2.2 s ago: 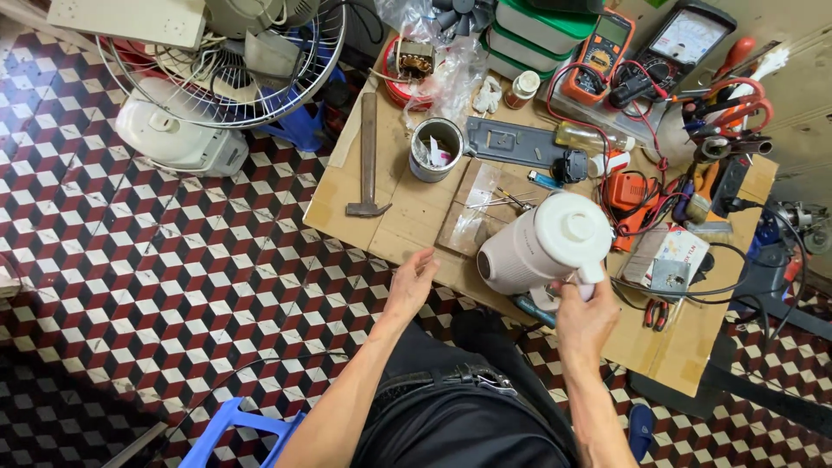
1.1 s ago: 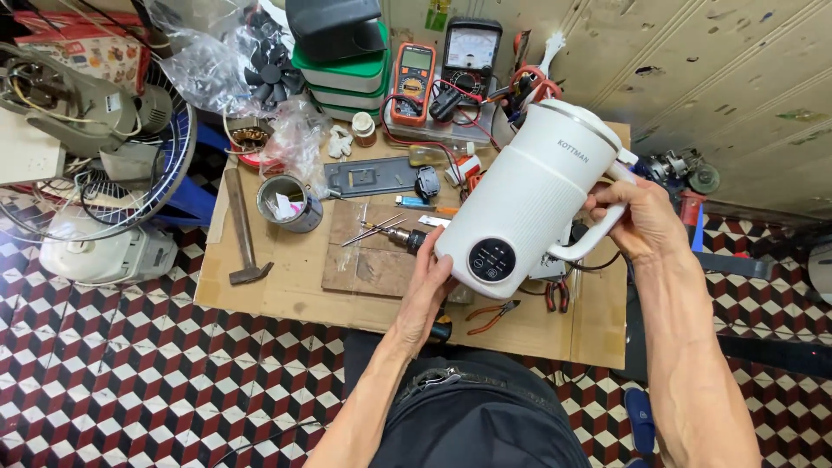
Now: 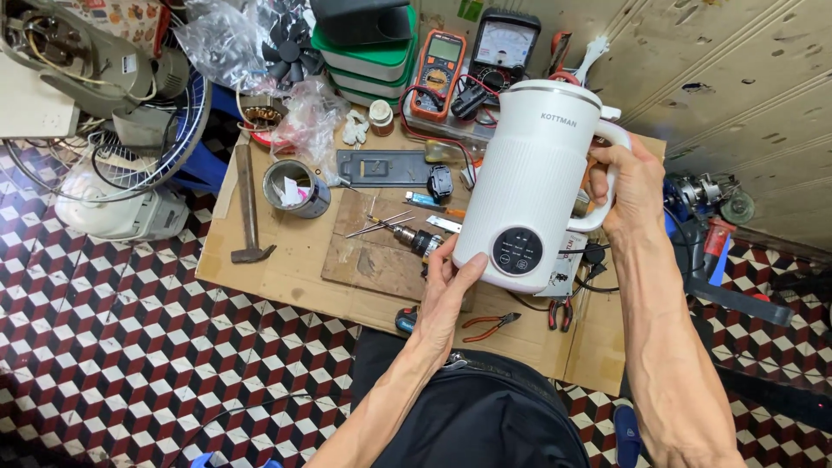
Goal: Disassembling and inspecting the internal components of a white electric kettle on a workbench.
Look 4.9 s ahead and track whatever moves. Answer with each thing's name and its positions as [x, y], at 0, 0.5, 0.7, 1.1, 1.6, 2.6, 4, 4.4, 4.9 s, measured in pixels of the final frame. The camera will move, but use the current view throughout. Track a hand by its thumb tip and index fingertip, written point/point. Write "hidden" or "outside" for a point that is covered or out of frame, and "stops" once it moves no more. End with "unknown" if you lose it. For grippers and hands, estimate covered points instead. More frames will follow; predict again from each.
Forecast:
left hand: [478, 262]/[460, 238] [477, 268]/[456, 240] [477, 259]/[453, 240] [509, 267]/[452, 241] [512, 274]/[454, 240] [476, 252]/[460, 243] [513, 294]/[456, 237] [509, 290]/[453, 238] [506, 282]/[453, 239]
right hand: [598, 153]/[591, 134] [598, 151]/[593, 128] [594, 157]/[590, 133] [593, 168]/[593, 145] stops

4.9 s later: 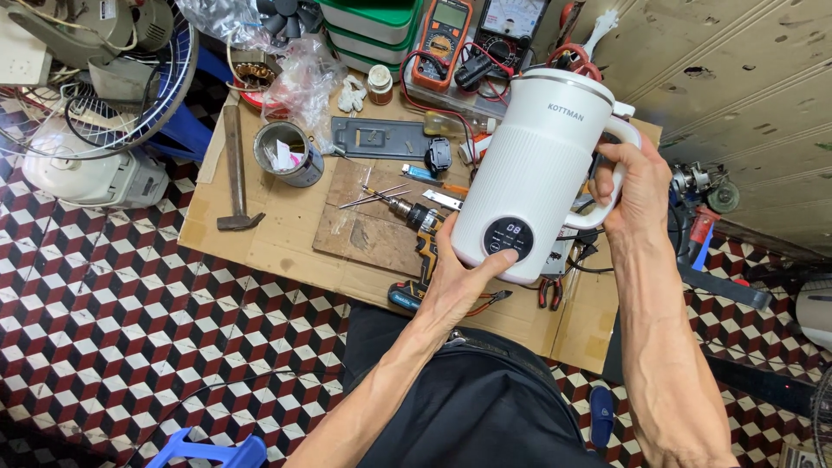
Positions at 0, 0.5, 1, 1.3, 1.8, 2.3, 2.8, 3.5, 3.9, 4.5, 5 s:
left hand: [511, 258]/[455, 215] [512, 260]/[453, 216] [512, 263]/[455, 217] [508, 260]/[456, 217] [480, 239]/[460, 218] stops

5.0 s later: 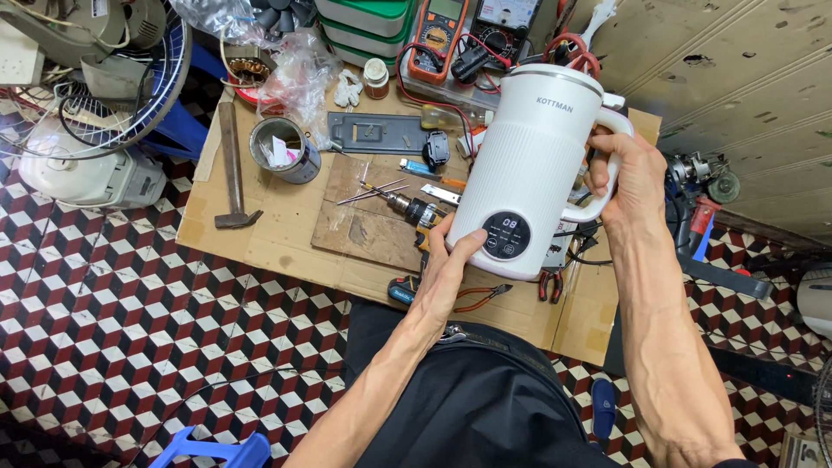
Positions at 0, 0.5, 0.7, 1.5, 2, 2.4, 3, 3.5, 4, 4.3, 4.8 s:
left hand: [477, 235]/[456, 216] [478, 237]/[454, 217] [479, 238]/[454, 217] [499, 251]/[449, 218] [496, 249]/[446, 220] [486, 249]/[447, 218] [481, 245]/[446, 219] [491, 263]/[448, 219] [491, 257]/[445, 220] [491, 264]/[446, 218] [472, 248]/[447, 216]

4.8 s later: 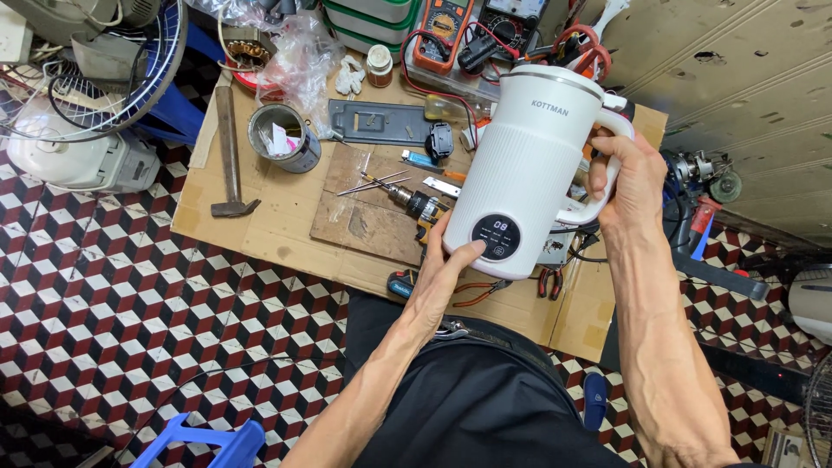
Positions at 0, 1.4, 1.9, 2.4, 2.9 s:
white electric kettle: [523, 172] [519, 173] [517, 174] [514, 173] [498, 176]
left hand: [478, 246]/[452, 211] [477, 243]/[447, 215] [471, 236]/[446, 217] [474, 233]/[444, 216] [461, 240]/[432, 220]
right hand: [602, 143]/[598, 124] [598, 147]/[592, 128] [596, 146]/[592, 129] [594, 145]/[591, 130] [576, 145]/[574, 131]

